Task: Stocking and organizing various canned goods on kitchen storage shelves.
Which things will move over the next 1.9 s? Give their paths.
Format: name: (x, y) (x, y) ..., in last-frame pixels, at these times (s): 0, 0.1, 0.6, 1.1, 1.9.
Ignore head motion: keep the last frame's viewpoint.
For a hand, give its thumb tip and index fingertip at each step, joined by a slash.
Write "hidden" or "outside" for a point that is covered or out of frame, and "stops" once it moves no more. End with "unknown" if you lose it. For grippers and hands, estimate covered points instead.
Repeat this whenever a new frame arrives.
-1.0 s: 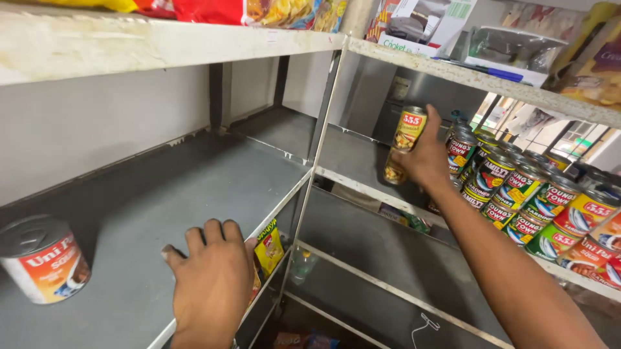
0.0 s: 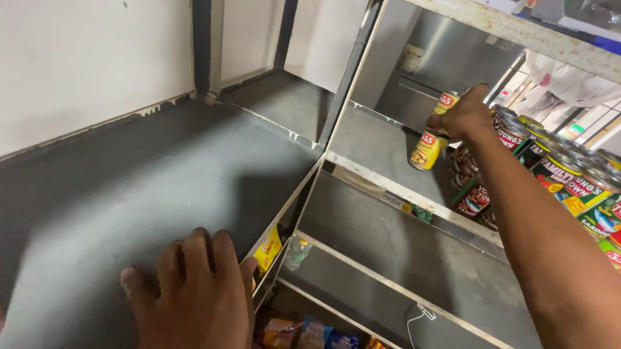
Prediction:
stack of two yellow 555 cans: (435, 133) (435, 132) (435, 136) (439, 135) (456, 134)
left hand: (251, 263)/(213, 247) (252, 261)/(214, 245) (249, 265)/(215, 252) (252, 267)/(223, 251) (262, 270)/(228, 247)
right hand: (431, 124)/(476, 95) (431, 121)/(470, 95) (436, 133)/(453, 96) (413, 145)/(455, 144) (456, 139)/(465, 142)

